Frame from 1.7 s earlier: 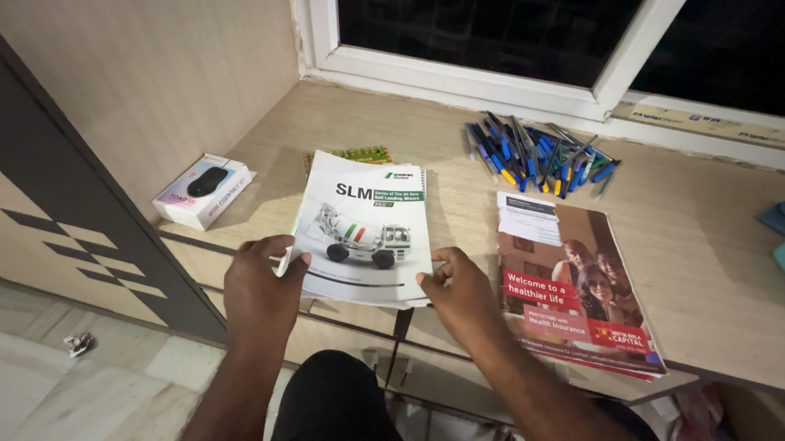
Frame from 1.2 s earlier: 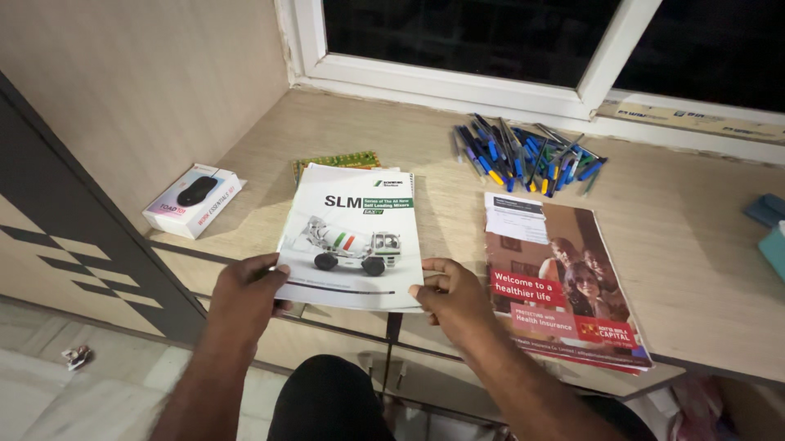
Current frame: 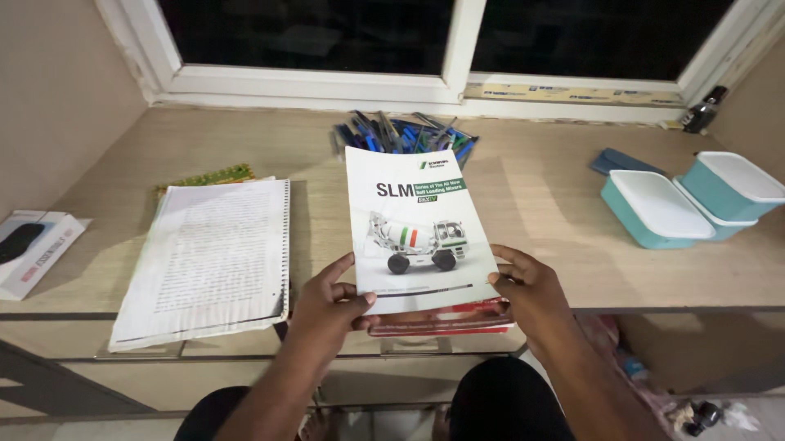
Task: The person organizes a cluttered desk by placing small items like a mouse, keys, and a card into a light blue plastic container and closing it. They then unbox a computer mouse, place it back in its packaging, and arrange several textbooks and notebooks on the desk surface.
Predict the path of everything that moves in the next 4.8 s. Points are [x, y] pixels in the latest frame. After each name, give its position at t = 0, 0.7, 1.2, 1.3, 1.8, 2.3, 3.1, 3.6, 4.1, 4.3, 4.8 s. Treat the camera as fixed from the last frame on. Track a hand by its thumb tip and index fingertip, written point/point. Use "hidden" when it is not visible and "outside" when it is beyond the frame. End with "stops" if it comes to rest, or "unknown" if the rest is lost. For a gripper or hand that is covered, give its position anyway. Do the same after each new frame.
white SLM mixer truck brochure: [417, 229] [428, 246] [428, 245] [430, 243] [432, 248] [484, 254] [538, 254] [546, 246] stops
left hand: [370, 298]/[351, 258] [390, 303]/[381, 268] [388, 304]/[382, 282] [389, 303]/[383, 281] [382, 302]/[371, 275] [446, 310]/[445, 275] [500, 323]/[497, 286] [361, 272]/[364, 249] [128, 308]/[88, 288] [122, 318]/[95, 304] [126, 332]/[126, 312]
right hand: [491, 278]/[489, 253] [494, 290]/[503, 267] [493, 292]/[501, 272] [493, 292]/[501, 273] [495, 292]/[501, 275] [563, 298]/[560, 281] [620, 298]/[622, 282] [486, 283]/[482, 263] [273, 309]/[288, 282] [263, 297]/[283, 275] [281, 303]/[295, 280]

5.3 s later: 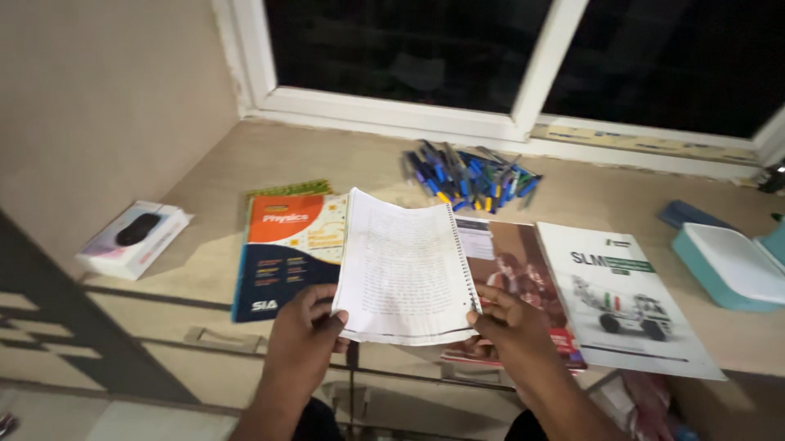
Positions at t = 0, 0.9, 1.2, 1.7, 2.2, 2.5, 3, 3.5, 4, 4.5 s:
white spiral notebook with handwriting: [405, 268] [515, 292] [517, 297] [514, 295] [510, 288] stops
orange and navy Physics book: [292, 255] [292, 255] [292, 255] [292, 255] [292, 255] [307, 257] [308, 260] [317, 276] [308, 282] [412, 259]
left hand: [345, 314]/[341, 293] [472, 342]/[452, 305] [473, 348]/[453, 316] [469, 351]/[448, 318] [338, 299]/[316, 274] [268, 313]/[242, 289] [259, 323]/[237, 297] [253, 329]/[243, 317] [235, 349]/[235, 313] [365, 327]/[349, 281]
right hand: [470, 316]/[469, 292] [584, 350]/[583, 333] [586, 356]/[592, 343] [577, 360]/[588, 339] [511, 340]/[507, 325] [402, 322]/[398, 315] [364, 298]/[373, 287] [367, 317]/[377, 308] [370, 342]/[369, 333] [483, 312]/[484, 291]

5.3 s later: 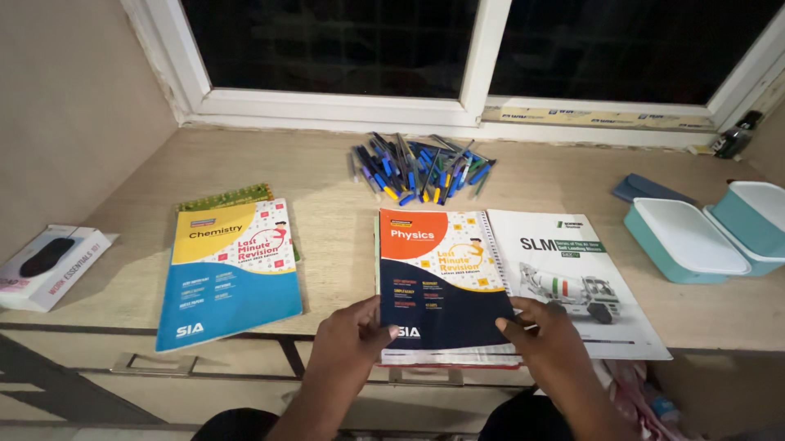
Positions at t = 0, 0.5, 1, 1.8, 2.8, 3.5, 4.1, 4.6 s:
yellow and blue Chemistry book: [231, 271] [231, 271] [231, 271] [229, 269] [255, 275] [259, 281] stops
left hand: [396, 332]/[389, 298] [389, 331]/[377, 300] [248, 313]/[226, 283] [151, 341]/[154, 327] [183, 343]/[189, 339] [398, 331]/[412, 326] [543, 342]/[547, 348] [544, 344]/[550, 329]
right hand: [499, 325]/[512, 304] [491, 333]/[509, 310] [426, 323]/[433, 294] [377, 336]/[375, 310] [568, 348]/[568, 356] [590, 337]/[566, 343] [591, 334]/[580, 331] [636, 351]/[628, 350]

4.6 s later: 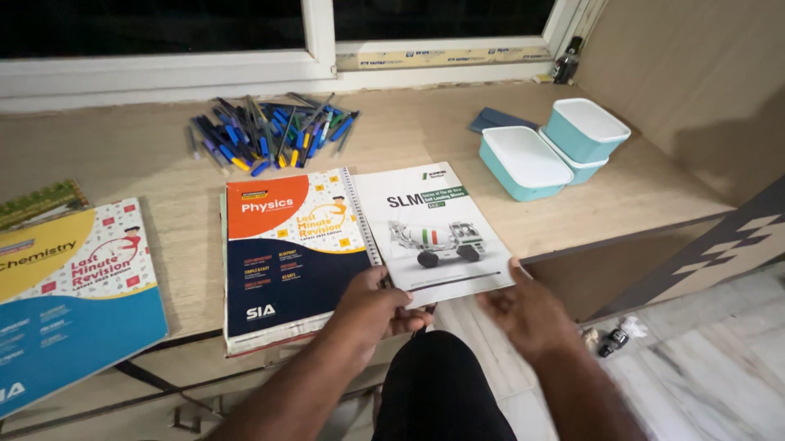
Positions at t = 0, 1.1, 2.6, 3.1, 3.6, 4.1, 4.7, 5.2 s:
white SLM mixer truck brochure: [429, 232] [280, 242] [288, 249] [285, 248] [286, 248] [309, 224] [312, 240] [343, 238]
orange and navy Physics book: [296, 247] [296, 247] hidden hidden hidden [206, 242] [168, 222] [266, 246]
left hand: [406, 295]/[415, 277] [230, 317]/[224, 278] [230, 323]/[222, 297] [214, 303]/[228, 307] [210, 291]/[235, 294] [188, 310]/[190, 275] [99, 330]/[85, 282] [213, 312]/[196, 270]
right hand: [494, 279]/[491, 278] [357, 282]/[359, 257] [364, 299]/[382, 279] [360, 291]/[374, 272] [364, 296]/[373, 279] [394, 275]/[395, 259] [381, 280]/[384, 264] [375, 284]/[380, 272]

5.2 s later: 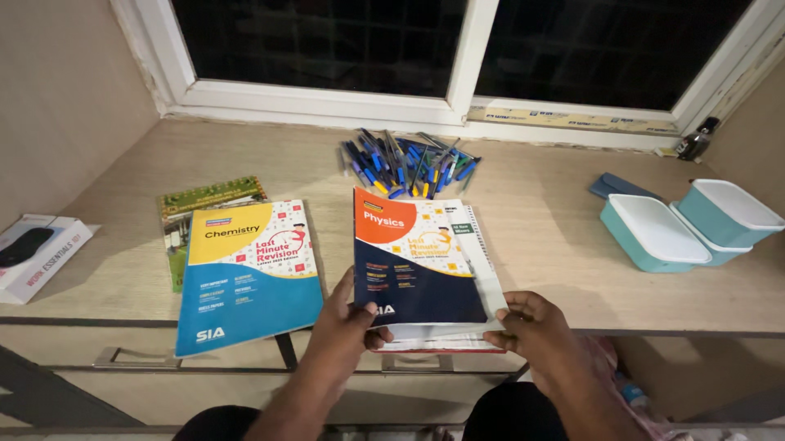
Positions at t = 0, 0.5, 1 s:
orange and navy Physics book: [415, 258] [426, 265] [433, 263]
right hand: [500, 314]/[501, 304] [502, 324]/[500, 309] [509, 327]/[507, 309]

